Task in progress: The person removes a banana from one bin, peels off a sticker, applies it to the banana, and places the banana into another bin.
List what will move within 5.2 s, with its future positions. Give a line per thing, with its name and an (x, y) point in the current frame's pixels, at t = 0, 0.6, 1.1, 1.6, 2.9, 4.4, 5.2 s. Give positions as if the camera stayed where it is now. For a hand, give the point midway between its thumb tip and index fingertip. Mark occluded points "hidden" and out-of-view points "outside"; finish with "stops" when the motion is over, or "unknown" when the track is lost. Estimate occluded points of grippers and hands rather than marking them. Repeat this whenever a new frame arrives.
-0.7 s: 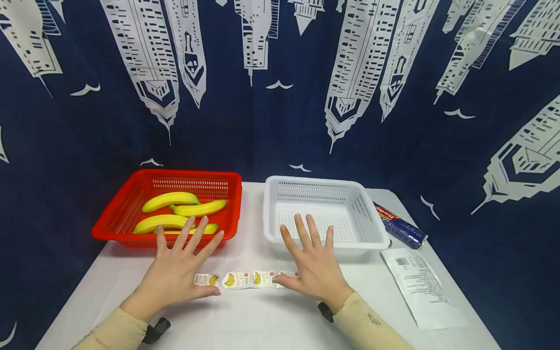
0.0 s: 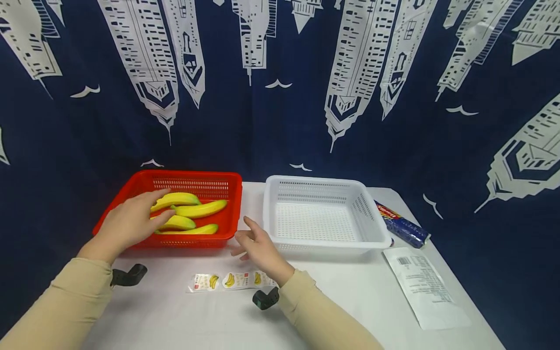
yellow banana: (176, 198) (176, 198) (176, 198) (176, 198) (178, 198) (163, 181) (237, 236)
left hand: (180, 203) (160, 185) (152, 190) (161, 189) (162, 208) (144, 183) (214, 245)
right hand: (246, 224) (241, 227) (240, 228) (240, 227) (239, 228) (241, 229) (286, 247)

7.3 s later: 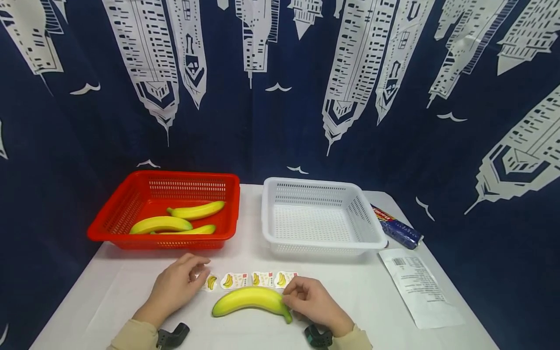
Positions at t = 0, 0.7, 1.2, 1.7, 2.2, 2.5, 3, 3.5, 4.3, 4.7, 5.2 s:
strip of banana stickers: (247, 280) (250, 276) (268, 274) (277, 275) (275, 276) (275, 275) (294, 271) stops
white sticker with banana picture: (209, 283) (211, 282) (240, 262) (250, 262) (253, 256) (246, 252) (232, 248) (252, 263) (254, 277) (253, 282) (250, 292)
left hand: (218, 270) (217, 274) (251, 258) (253, 262) (258, 270) (250, 266) (240, 260) (251, 273) (253, 281) (252, 278) (254, 288)
right hand: (288, 299) (286, 267) (266, 266) (270, 271) (264, 274) (269, 269) (284, 264) (275, 260) (269, 279) (265, 278) (264, 293)

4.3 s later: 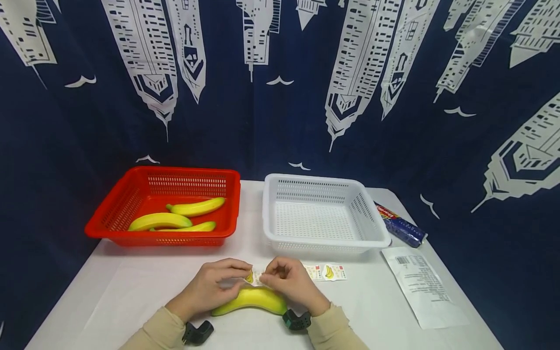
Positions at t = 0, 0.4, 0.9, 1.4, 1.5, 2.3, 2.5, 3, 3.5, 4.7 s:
yellow banana: (250, 297) (250, 297) (250, 297) (249, 299) (249, 299) (249, 296) (249, 292) (250, 288) (252, 283) (254, 280)
white sticker with banana picture: (255, 276) (253, 281) (250, 292) (250, 294) (250, 294) (250, 292) (251, 289) (253, 285) (253, 282) (254, 278)
left hand: (254, 279) (252, 277) (254, 287) (254, 288) (254, 289) (255, 294) (255, 295) (258, 283) (258, 277) (260, 278)
right hand: (269, 278) (266, 276) (265, 292) (263, 295) (263, 295) (261, 295) (262, 293) (264, 286) (267, 279) (267, 272)

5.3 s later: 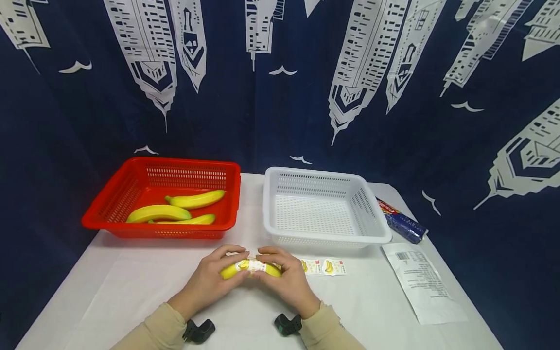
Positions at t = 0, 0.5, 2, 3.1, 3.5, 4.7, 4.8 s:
yellow banana: (251, 266) (249, 266) (318, 202) (297, 200) stops
white sticker with banana picture: (251, 265) (251, 264) (322, 199) (299, 197) stops
left hand: (254, 265) (246, 253) (274, 226) (274, 227) stops
right hand: (260, 267) (263, 262) (340, 208) (316, 204) (316, 205) (273, 251) (273, 251)

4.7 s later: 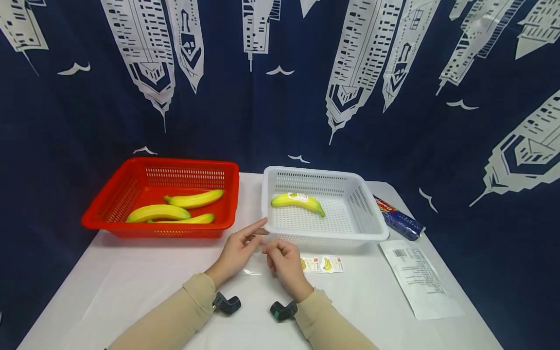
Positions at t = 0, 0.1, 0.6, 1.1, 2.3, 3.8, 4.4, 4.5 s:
left hand: (271, 229) (271, 229) (233, 228) (188, 227) (184, 225) (195, 178) (197, 195) (197, 198)
right hand: (272, 249) (272, 249) (270, 252) (268, 249) (231, 224) stops

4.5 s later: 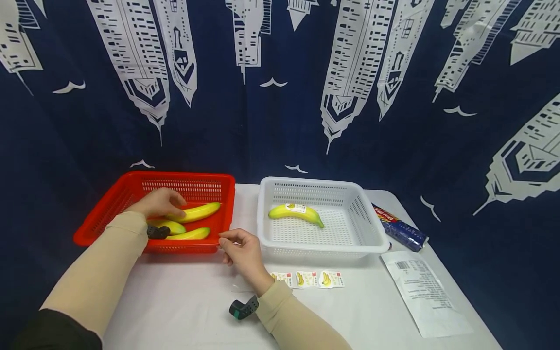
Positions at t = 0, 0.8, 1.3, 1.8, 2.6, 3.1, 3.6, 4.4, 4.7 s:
yellow banana: (193, 213) (192, 211) (190, 210) (184, 201) (222, 238) (251, 293) (253, 310) stops
left hand: (192, 211) (190, 216) (189, 212) (185, 202) (213, 245) (244, 296) (247, 312) stops
right hand: (225, 239) (225, 240) (225, 239) (226, 239) (260, 241) (293, 270) (296, 290) (293, 294) (296, 273)

